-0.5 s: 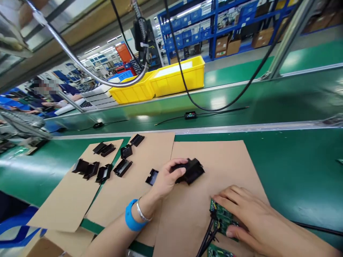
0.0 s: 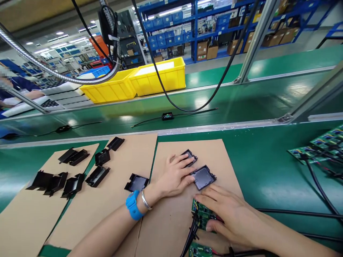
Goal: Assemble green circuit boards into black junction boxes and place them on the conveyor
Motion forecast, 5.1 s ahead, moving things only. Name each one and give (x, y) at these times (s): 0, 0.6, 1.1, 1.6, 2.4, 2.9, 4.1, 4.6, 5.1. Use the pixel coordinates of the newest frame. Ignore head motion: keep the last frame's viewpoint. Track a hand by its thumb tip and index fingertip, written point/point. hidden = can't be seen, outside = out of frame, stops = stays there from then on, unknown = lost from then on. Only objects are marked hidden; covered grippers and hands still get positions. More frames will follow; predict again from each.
black junction box shell: (203, 177) (203, 177) (203, 177) (195, 186) (193, 185) (193, 186) (201, 184) stops
green circuit board with black cables: (206, 214) (199, 192) (185, 176) (193, 184) (192, 183) (193, 184) (199, 181) stops
left hand: (194, 175)/(199, 166) (201, 198)/(204, 193) (189, 175)/(194, 178) (189, 193)/(186, 175) (180, 184)/(183, 188) (178, 189)/(184, 182) (193, 193)/(204, 190) (190, 194)/(201, 192) (188, 197)/(201, 195)
right hand: (212, 224)/(195, 199) (215, 191)/(207, 182) (197, 182)/(188, 177) (197, 179)/(196, 182) (199, 183)/(196, 183) (195, 181)/(194, 180) (220, 176)/(214, 175) (219, 179)/(210, 185) (214, 182)/(212, 188)

